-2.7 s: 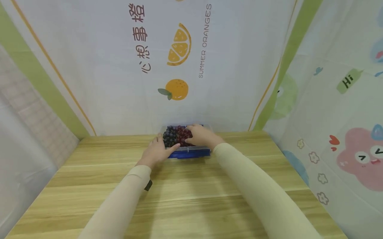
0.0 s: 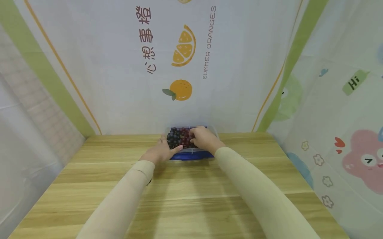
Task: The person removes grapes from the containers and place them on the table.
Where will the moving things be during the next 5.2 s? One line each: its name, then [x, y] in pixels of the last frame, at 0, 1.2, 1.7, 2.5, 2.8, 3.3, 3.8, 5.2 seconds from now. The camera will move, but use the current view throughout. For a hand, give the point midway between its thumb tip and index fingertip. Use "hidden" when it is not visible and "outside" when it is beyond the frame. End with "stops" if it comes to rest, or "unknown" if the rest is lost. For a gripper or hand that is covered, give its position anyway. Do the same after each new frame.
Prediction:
red grape bunch: [186, 137] [192, 131] [197, 125] [219, 124] [222, 124] [226, 124] [228, 128] [229, 144]
right hand: [186, 139] [189, 120] [194, 117] [215, 114] [219, 113] [224, 114] [227, 119] [228, 137]

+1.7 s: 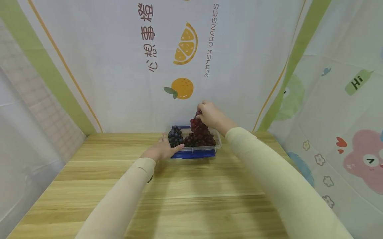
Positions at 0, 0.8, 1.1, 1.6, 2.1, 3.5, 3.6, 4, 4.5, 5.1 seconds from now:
red grape bunch: [198, 123] [221, 123] [223, 123] [227, 123] [230, 127] [230, 143] stops
right hand: [195, 115] [217, 113] [220, 112] [225, 113] [228, 118] [230, 137] [230, 137] [232, 140] [227, 139] [224, 147]

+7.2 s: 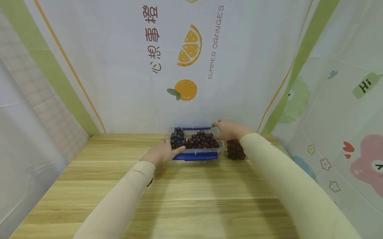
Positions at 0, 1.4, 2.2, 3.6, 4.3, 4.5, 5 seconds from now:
right hand: [209, 132] [174, 138] [171, 139] [172, 142] [173, 141] [174, 138] [177, 133]

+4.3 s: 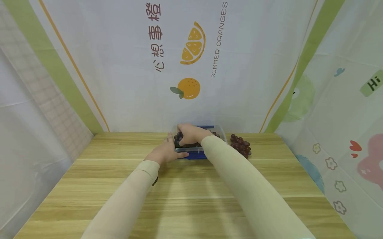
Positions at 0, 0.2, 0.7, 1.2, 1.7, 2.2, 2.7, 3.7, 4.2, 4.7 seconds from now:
dark blue-black grape bunch: [180, 139] [180, 137] [182, 134] [186, 131] [191, 131] [195, 132] [199, 130] [208, 127] [217, 125] [228, 125]
right hand: [176, 140] [177, 137] [180, 131] [184, 126] [188, 128] [192, 129] [195, 126] [204, 123] [212, 121] [225, 119]

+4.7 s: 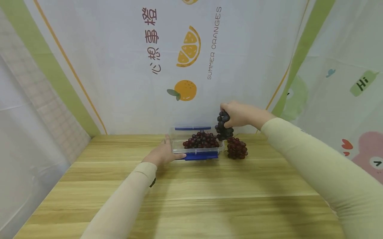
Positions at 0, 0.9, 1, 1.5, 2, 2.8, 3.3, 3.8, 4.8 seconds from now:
dark blue-black grape bunch: [224, 126] [248, 127] [249, 129] [254, 132] [267, 138] [279, 146] [277, 148] [275, 150] [273, 152]
right hand: [221, 120] [245, 122] [246, 123] [254, 125] [267, 132] [277, 139] [277, 145] unknown

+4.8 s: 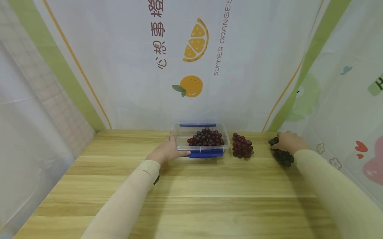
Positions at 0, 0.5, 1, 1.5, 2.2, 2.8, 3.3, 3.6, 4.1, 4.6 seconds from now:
dark blue-black grape bunch: [282, 152] [278, 149] [275, 149] [273, 146] [274, 147] stops
right hand: [274, 142] [272, 145] [271, 146] [270, 141] [274, 141] [260, 129] [234, 136] [224, 136] [213, 139] [213, 142]

